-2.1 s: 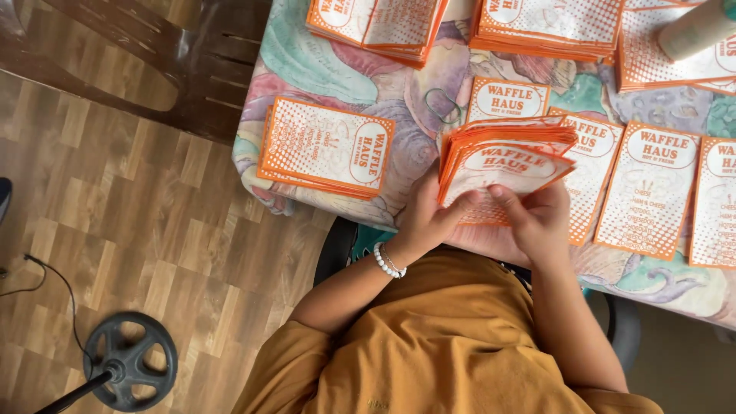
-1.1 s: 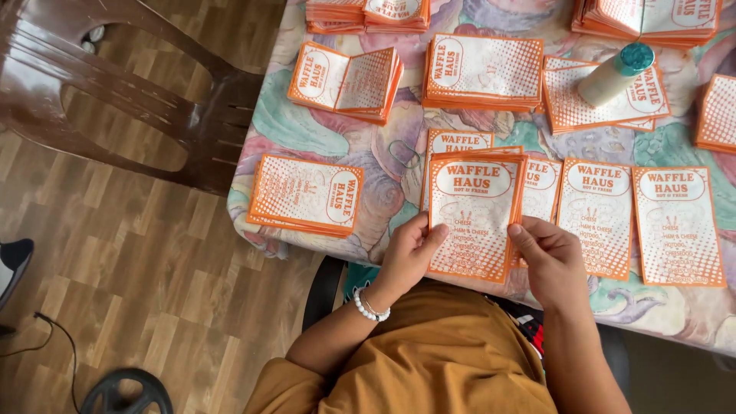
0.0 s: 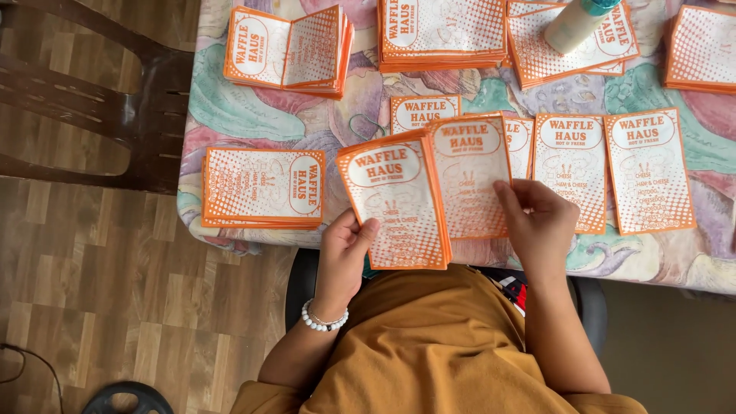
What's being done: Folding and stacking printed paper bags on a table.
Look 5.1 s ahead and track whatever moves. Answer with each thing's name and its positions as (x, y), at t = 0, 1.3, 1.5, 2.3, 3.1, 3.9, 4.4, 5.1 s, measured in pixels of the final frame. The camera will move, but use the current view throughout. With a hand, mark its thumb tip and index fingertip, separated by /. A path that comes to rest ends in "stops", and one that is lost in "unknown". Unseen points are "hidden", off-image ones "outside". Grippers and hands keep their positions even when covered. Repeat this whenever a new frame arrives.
stack of orange and white Waffle Haus paper bags: (397, 201) (407, 201) (400, 201) (416, 206) (375, 229) (390, 212) (412, 208) (411, 202)
left hand: (375, 216)/(383, 217) (384, 220)/(387, 222) (379, 217)/(381, 215) (395, 219)/(394, 213) (359, 227)/(355, 213) (368, 222)/(368, 219) (387, 219)/(389, 218) (386, 220)/(386, 218)
right hand: (496, 184)/(509, 181) (490, 197)/(503, 186) (507, 183)/(525, 163) (464, 223)/(483, 188) (509, 182)/(546, 145) (515, 190)/(531, 156) (461, 215)/(483, 190) (453, 221)/(466, 197)

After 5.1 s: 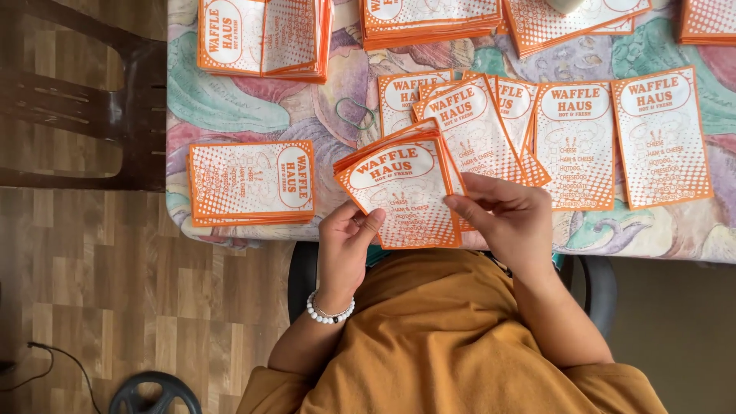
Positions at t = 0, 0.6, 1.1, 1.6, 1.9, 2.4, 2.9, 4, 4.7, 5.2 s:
stack of orange and white Waffle Haus paper bags: (405, 189) (398, 190) (399, 190) (387, 192) (374, 181) (385, 178) (388, 183) (375, 191) (400, 182) (415, 181)
left hand: (379, 209)/(380, 207) (377, 207)/(377, 206) (383, 206)/(382, 211) (371, 206)/(369, 202) (360, 205)/(358, 197) (373, 205)/(372, 201) (364, 206)/(363, 203) (362, 204)/(357, 198) (390, 202)/(343, 162) (406, 226)/(411, 186)
right hand: (451, 205)/(464, 179) (455, 199)/(461, 160) (450, 199)/(467, 166) (493, 164)/(509, 161) (502, 149)/(541, 116) (446, 200)/(459, 173) (462, 193)/(463, 172) (461, 242)/(481, 176) (462, 210)/(479, 176) (436, 199)/(446, 166)

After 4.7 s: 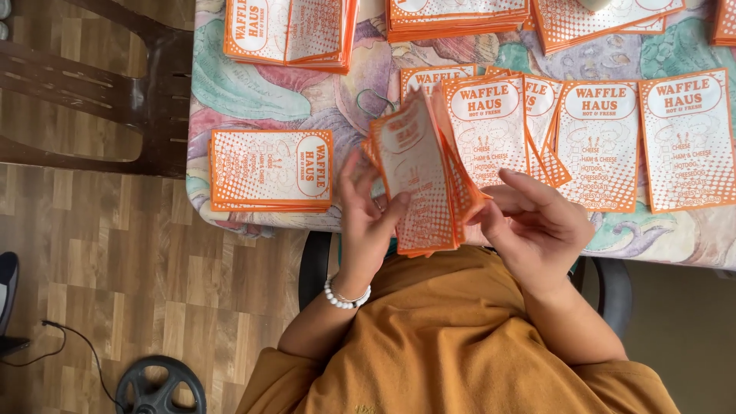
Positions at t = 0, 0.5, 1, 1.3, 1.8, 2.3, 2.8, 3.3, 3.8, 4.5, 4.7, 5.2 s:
stack of orange and white Waffle Haus paper bags: (420, 175) (436, 174) (418, 164) (402, 152) (339, 138) (391, 139) (509, 163) (448, 176) (408, 185) (417, 180) (420, 177) (432, 254)
left hand: (408, 194)/(363, 153) (425, 217)/(432, 179) (393, 185)/(397, 178) (368, 182)/(371, 178) (285, 199)/(289, 188) (348, 217)/(351, 193) (504, 274)/(509, 232) (432, 186)/(428, 189) (402, 197)/(400, 180) (403, 195)/(399, 184) (404, 192)/(401, 182) (380, 271)/(411, 229)
right hand: (483, 205)/(502, 171) (455, 193)/(467, 160) (487, 190)/(506, 159) (533, 172)/(551, 148) (584, 187)/(605, 165) (579, 185)/(616, 165) (507, 201)/(509, 184) (510, 188)/(501, 187) (560, 149)/(549, 151) (481, 204)/(484, 181) (476, 200)/(493, 181) (550, 157)/(562, 152)

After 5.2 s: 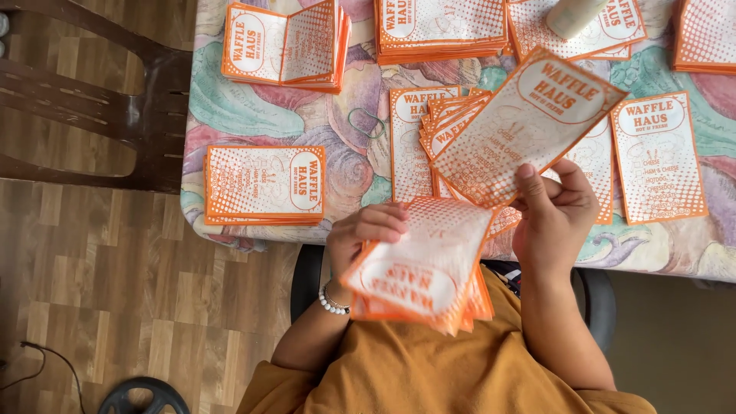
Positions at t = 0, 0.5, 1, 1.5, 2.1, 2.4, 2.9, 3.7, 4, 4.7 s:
stack of orange and white Waffle Haus paper bags: (420, 262) (406, 202) (397, 192) (397, 191) (392, 193) (409, 195) (393, 191) (401, 187) (401, 184) (382, 161)
left hand: (369, 279)/(399, 239) (387, 213)/(372, 204) (383, 203)/(371, 191) (384, 199)/(374, 194) (379, 196)/(371, 176) (395, 194)/(386, 182) (383, 194)/(374, 183) (392, 192)/(386, 183) (390, 191)/(388, 188) (375, 195)/(367, 220)
right hand: (530, 170)/(542, 165) (523, 183)/(523, 165) (496, 174)/(511, 182) (467, 206)/(465, 183) (500, 177)/(522, 150) (456, 200)/(467, 182) (506, 161)/(530, 138) (502, 163)/(526, 137) (496, 169)/(516, 145) (500, 176)/(515, 151)

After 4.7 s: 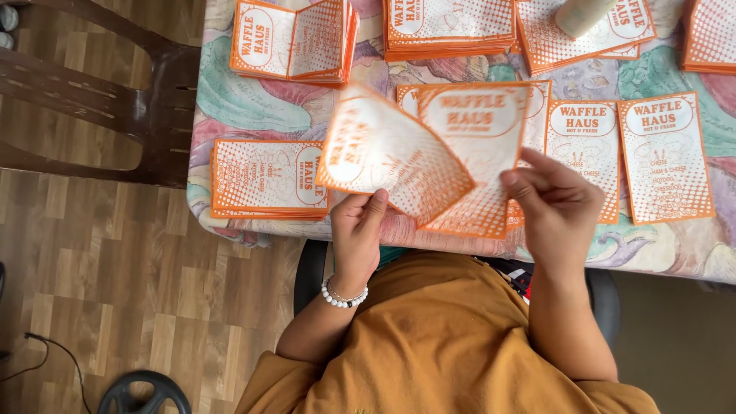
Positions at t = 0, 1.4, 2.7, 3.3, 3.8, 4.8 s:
stack of orange and white Waffle Haus paper bags: (389, 158) (371, 264) (500, 156) (504, 157) (568, 172) (657, 209)
left hand: (381, 191)/(373, 216) (361, 248)/(390, 230) (465, 177)/(430, 119) (479, 180)/(440, 113) (497, 186)/(487, 130) (424, 139)/(425, 102)
right hand: (507, 173)/(522, 149) (548, 164)/(593, 127) (504, 177)/(560, 121) (507, 179)/(568, 113) (545, 188)/(593, 145) (702, 216)/(725, 194)

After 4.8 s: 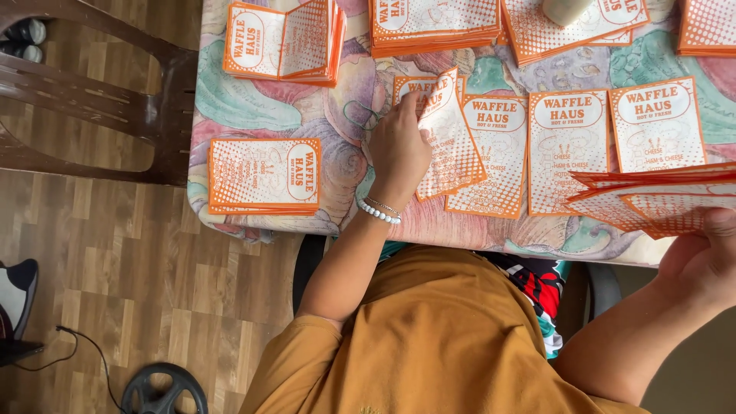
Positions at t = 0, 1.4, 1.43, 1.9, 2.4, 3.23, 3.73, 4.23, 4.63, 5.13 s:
stack of orange and white Waffle Haus paper bags: (661, 198) (539, 166) (541, 175) (518, 162) (512, 165) (433, 166) (343, 149) (326, 169) (370, 181) (391, 185)
single orange and white Waffle Haus paper bag: hidden hidden hidden hidden outside outside outside outside (617, 173) (640, 153)
left hand: (419, 131)/(419, 94) (469, 169)/(476, 159) (470, 172)/(480, 162) (466, 164)/(463, 148) (477, 184)/(468, 160) (438, 185)/(431, 162) (358, 182)/(346, 147) (338, 200)/(333, 161) (383, 207)/(380, 181) (398, 203)/(398, 180)
right hand: (709, 204)/(733, 180) (518, 164)/(579, 119) (518, 167)/(587, 121) (493, 166)/(537, 122) (492, 179)/(526, 143) (544, 195)/(582, 151) outside outside (617, 203)/(673, 188) (678, 180)/(688, 190)

